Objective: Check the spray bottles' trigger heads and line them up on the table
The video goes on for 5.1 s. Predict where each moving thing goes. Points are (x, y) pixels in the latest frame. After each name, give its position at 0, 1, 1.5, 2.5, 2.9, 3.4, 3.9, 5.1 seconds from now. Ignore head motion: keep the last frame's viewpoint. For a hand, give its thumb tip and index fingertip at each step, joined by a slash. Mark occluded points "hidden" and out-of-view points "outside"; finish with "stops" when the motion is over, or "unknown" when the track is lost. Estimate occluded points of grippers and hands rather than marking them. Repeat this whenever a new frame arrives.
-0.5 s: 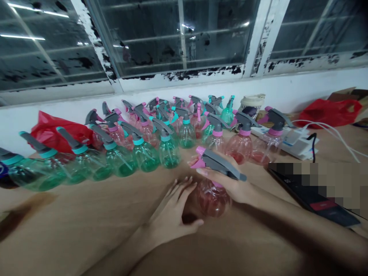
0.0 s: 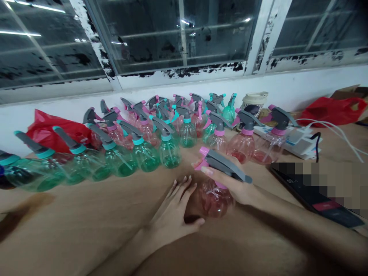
right hand: (203, 172)/(201, 169) (203, 170)/(201, 170) (205, 170)/(202, 171) (205, 172)/(204, 172) (204, 170)/(206, 174) (205, 172)/(208, 175) (205, 173)/(212, 177) (204, 172)/(205, 171)

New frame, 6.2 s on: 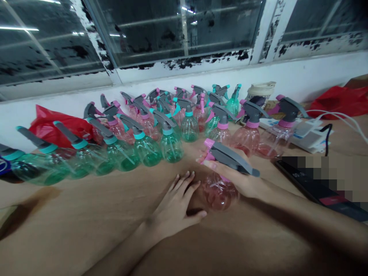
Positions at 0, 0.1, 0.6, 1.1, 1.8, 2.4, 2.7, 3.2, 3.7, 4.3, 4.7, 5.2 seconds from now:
pink spray bottle with grey trigger head: (223, 184) (223, 184) (224, 182) (215, 173) (207, 163) (196, 140) (195, 139) stops
pink spray bottle with grey trigger head: (222, 133) (222, 133) (222, 133) (222, 133) (222, 133) (222, 133) (222, 133) (222, 133) (219, 133) (224, 176) (215, 210) (210, 210)
left hand: (205, 215)/(200, 184) (205, 215)/(200, 184) (205, 214)/(200, 183) (205, 214)/(200, 184) (197, 200)/(190, 180) (196, 200)/(189, 181) (196, 199)/(190, 181) (194, 198)/(190, 180) (195, 197)/(190, 179) (201, 203)/(193, 175) (216, 239)/(207, 190) (215, 248)/(209, 187)
right hand: (206, 165)/(206, 165) (206, 165)/(208, 166) (210, 172)/(212, 164) unknown

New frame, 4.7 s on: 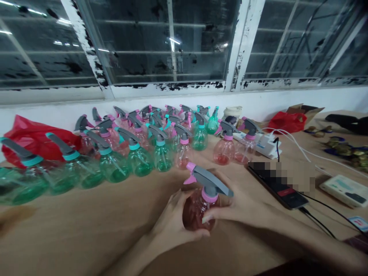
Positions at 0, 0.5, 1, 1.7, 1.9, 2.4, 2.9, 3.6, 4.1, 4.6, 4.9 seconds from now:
pink spray bottle with grey trigger head: (204, 204) (201, 204) (199, 194) (197, 194) (198, 194) (197, 193) (197, 192) stops
left hand: (206, 235)/(197, 192) (206, 242)/(198, 190) (201, 239)/(193, 189) (203, 226)/(196, 189) (203, 229)/(195, 190) (203, 230)/(194, 190) (204, 225)/(196, 190) (200, 230)/(191, 191) (199, 229)/(191, 187) (198, 228)/(190, 188) (198, 228)/(190, 191)
right hand: (202, 220)/(197, 183) (190, 186)/(186, 182) (188, 173)/(193, 181) (187, 176)/(185, 176) (187, 175)/(188, 177) (186, 174)/(191, 179) (188, 175)/(185, 173) (188, 174)/(187, 175) (189, 173)/(194, 180) (188, 176)/(185, 170) (189, 175)/(186, 173)

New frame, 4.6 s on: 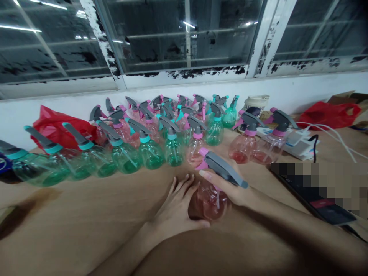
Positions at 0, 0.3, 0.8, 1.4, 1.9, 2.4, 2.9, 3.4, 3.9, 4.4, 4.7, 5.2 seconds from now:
pink spray bottle with grey trigger head: (214, 193) (214, 193) (215, 194) (216, 193) (215, 194) (216, 194) (217, 196) (217, 195) (219, 197) (230, 174) (227, 152) (222, 142)
left hand: (208, 228)/(201, 185) (209, 229)/(201, 188) (209, 229)/(201, 187) (209, 229)/(202, 188) (209, 228)/(203, 188) (209, 229)/(202, 187) (208, 229)/(203, 186) (215, 234)/(205, 186) (212, 226)/(205, 190) (214, 227)/(203, 188) (207, 214)/(203, 188) (206, 214)/(204, 189)
right hand: (201, 176)/(198, 169) (202, 175)/(200, 171) (203, 172)/(201, 175) (203, 175)/(200, 174) (202, 177)/(198, 171) (203, 175)/(204, 178) (204, 176)/(205, 181) (211, 185)/(199, 173) (215, 208)/(212, 183) (227, 181)/(229, 163) (223, 157)/(229, 144) (219, 142)/(224, 134)

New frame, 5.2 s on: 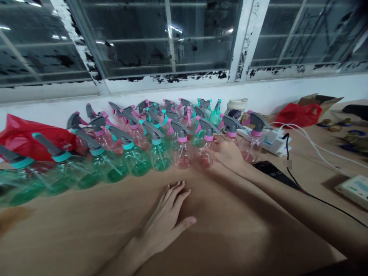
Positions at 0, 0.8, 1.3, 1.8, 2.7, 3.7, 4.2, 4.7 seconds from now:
pink spray bottle with grey trigger head: (229, 140) (229, 140) (228, 141) (236, 169) (198, 207) (196, 187) stops
left hand: (193, 218)/(191, 193) (192, 216)/(190, 191) (191, 215)/(190, 190) (192, 215)/(190, 191) (208, 244)/(194, 192) (196, 226)/(185, 186) (197, 225)/(186, 186) (195, 219)/(186, 188)
right hand: (203, 146)/(209, 138) (236, 142)/(235, 138) (225, 139)/(231, 136) (226, 171)/(237, 157) (181, 198)/(183, 190) (184, 166)/(191, 170) (185, 169)/(187, 168) (187, 169)/(188, 170)

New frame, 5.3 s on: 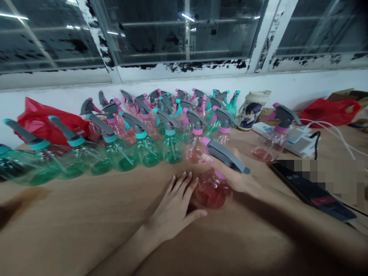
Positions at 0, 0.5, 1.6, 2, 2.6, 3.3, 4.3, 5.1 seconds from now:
right hand: (204, 158)/(208, 164) (204, 161)/(204, 162) (203, 160)/(203, 161) (202, 162)/(211, 170) (202, 168)/(197, 161) (203, 165)/(203, 164) (203, 168)/(204, 164) (203, 163)/(206, 166)

